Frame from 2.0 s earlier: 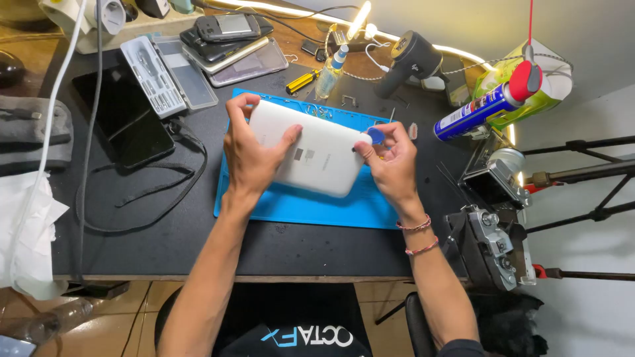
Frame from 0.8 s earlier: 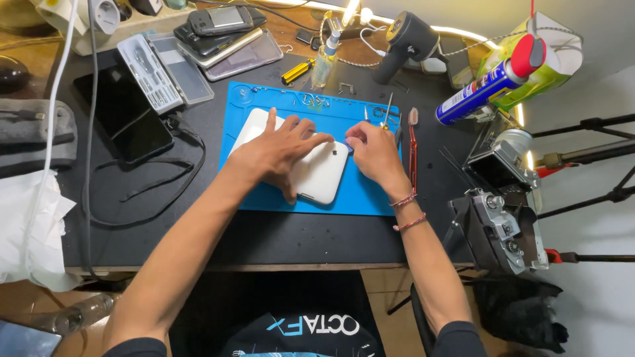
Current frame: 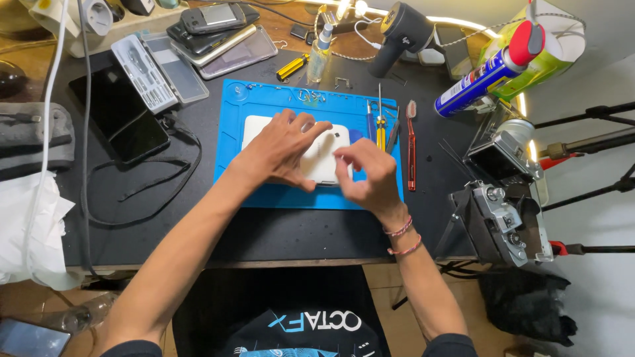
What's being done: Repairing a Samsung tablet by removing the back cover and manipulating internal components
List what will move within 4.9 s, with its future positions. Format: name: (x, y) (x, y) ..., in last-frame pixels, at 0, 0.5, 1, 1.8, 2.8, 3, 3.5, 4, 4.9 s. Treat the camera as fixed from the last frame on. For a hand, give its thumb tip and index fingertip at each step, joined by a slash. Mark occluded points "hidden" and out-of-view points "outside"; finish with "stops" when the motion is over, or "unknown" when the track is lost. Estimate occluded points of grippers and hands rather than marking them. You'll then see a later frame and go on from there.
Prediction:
white tablet back cover: (298, 151) (303, 151) (301, 149) (305, 145) (301, 84) (311, 102) (312, 108) (310, 109) (380, 100)
Samsung tablet body: (298, 154) (303, 154) (303, 160) (304, 159) (290, 138) stops
left hand: (312, 186)/(325, 128) (306, 183)/(307, 149) (304, 181)/(316, 153) (304, 159)/(318, 145) (269, 75)/(264, 56) (281, 99)/(273, 76) (283, 104)/(273, 81) (281, 104)/(273, 83) (267, 95)/(282, 83)
right hand: (342, 156)/(334, 156) (326, 202)/(316, 198) (302, 214)/(313, 188) (294, 202)/(307, 172) (331, 101)/(323, 91) (343, 107)/(335, 102) (342, 111)/(335, 109) (337, 111)/(336, 95) (372, 108)/(351, 103)

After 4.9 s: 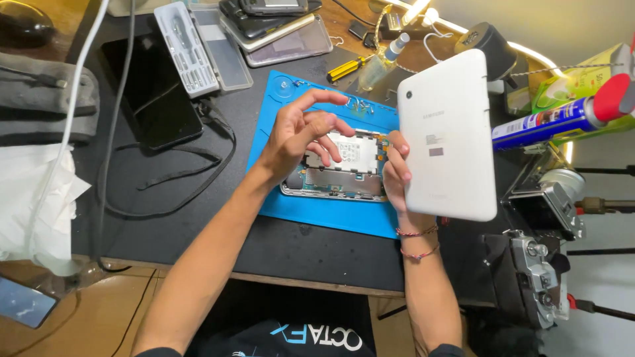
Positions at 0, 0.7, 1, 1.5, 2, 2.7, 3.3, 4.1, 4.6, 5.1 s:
white tablet back cover: (446, 137) (439, 144) (438, 142) (439, 142) (438, 141) (435, 148) (433, 148) (343, 137) (259, 135) (181, 131)
left hand: (333, 116)/(347, 100) (352, 142)/(358, 122) (352, 144)/(359, 123) (351, 144)/(358, 123) (350, 145)/(358, 123) (354, 150)/(364, 128) (355, 152)/(364, 129) (321, 114)/(330, 97) (213, 115)/(208, 81) (67, 112)/(78, 79)
right hand: (434, 142)/(411, 132) (456, 135)/(414, 146) (453, 133)/(414, 147) (456, 133)/(412, 145) (455, 135)/(411, 147) (455, 136)/(408, 153) (442, 144)/(397, 155) (391, 144)/(402, 119) (289, 171)/(302, 125) (205, 163)/(201, 135)

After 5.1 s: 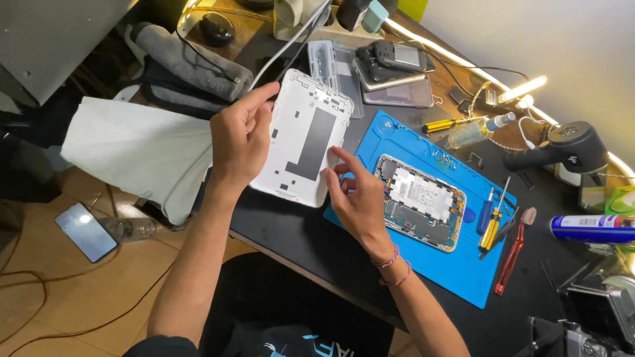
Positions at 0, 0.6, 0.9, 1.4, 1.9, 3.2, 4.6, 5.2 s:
Samsung tablet body: (418, 202) (418, 202) (410, 202) (409, 203) (412, 203) (408, 199) (426, 192) (427, 216)
left hand: (264, 107)/(278, 86) (326, 147)/(350, 147) (398, 202)/(406, 168) (420, 177)/(419, 160) (430, 210)/(438, 172) (414, 235)/(440, 185) (446, 167)/(443, 159) (451, 181)/(450, 185)
right hand: (330, 171)/(334, 149) (368, 165)/(375, 144) (426, 185)/(433, 169) (457, 197)/(448, 186) (487, 197)/(478, 183) (500, 195)/(491, 183) (489, 207)/(487, 179) (486, 198)/(477, 189)

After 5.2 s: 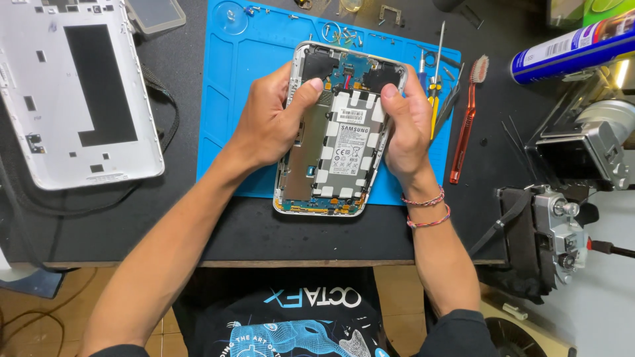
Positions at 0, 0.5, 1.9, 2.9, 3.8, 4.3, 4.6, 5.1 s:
Samsung tablet body: (337, 131) (324, 157) (302, 91) (216, 55) (229, 54) (234, 62) (203, 59) (252, 77)
left hand: (319, 82)/(331, 85) (321, 85)/(325, 116) (285, 54)/(263, 8) outside outside (198, 9)/outside (151, 4)/outside (215, 35)/outside
right hand: (385, 86)/(374, 74) (405, 91)/(366, 100) (346, 121)/(356, 87) (313, 149)/(319, 147) (313, 118)/(323, 113) (347, 83)/(342, 69) (292, 237)/(264, 190) (336, 153)/(330, 151)

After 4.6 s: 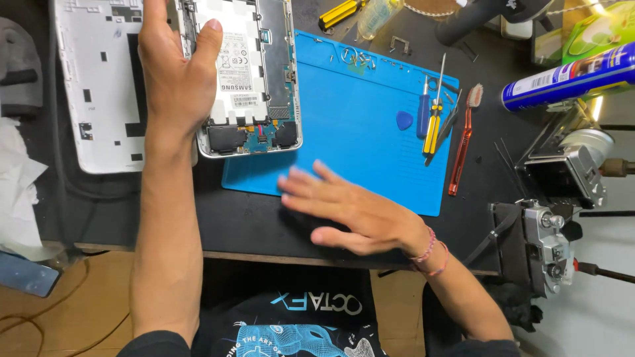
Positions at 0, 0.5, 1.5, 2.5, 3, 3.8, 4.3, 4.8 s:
Samsung tablet body: (243, 67) (283, 86) (328, 137) (332, 140) stops
small blue screwdriver: (423, 111) (423, 111) (423, 111) (423, 111) (423, 111) (425, 108) (414, 113) (399, 121)
left hand: (214, 19)/outside (260, 48)/(239, 10) (301, 75)/(297, 65) (342, 110)/(342, 102) (350, 113)/(356, 111) (354, 117)/(359, 119) (351, 119)/(354, 120) (338, 116)/(341, 117)
right hand: (312, 225)/(289, 183) (355, 153)/(348, 152) (355, 121)/(375, 114) (367, 115)/(379, 124) (478, 97)/(476, 109) (436, 105)/(444, 111) (422, 114)/(427, 111) (388, 122)/(388, 113)

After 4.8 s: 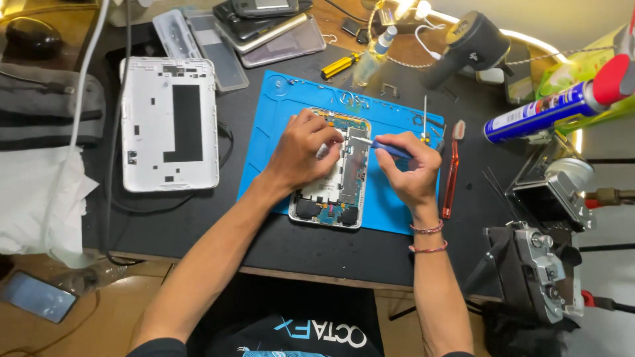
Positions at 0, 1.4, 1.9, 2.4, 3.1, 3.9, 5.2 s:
small blue screwdriver: (389, 149) (380, 192) (377, 197) (370, 195) (363, 205) hidden hidden
left hand: (336, 144)/(338, 144) (320, 171)/(338, 170) (311, 185)/(336, 174) (312, 185)/(335, 175) (320, 190)/(333, 174) (320, 188)/(335, 176) (312, 188)/(337, 179)
right hand: (377, 147)/(377, 140) (365, 192)/(367, 190) (355, 197)/(361, 193) (346, 198)/(358, 195) (352, 210)/(354, 207) (365, 205)/(361, 214) (351, 205)/(364, 208)

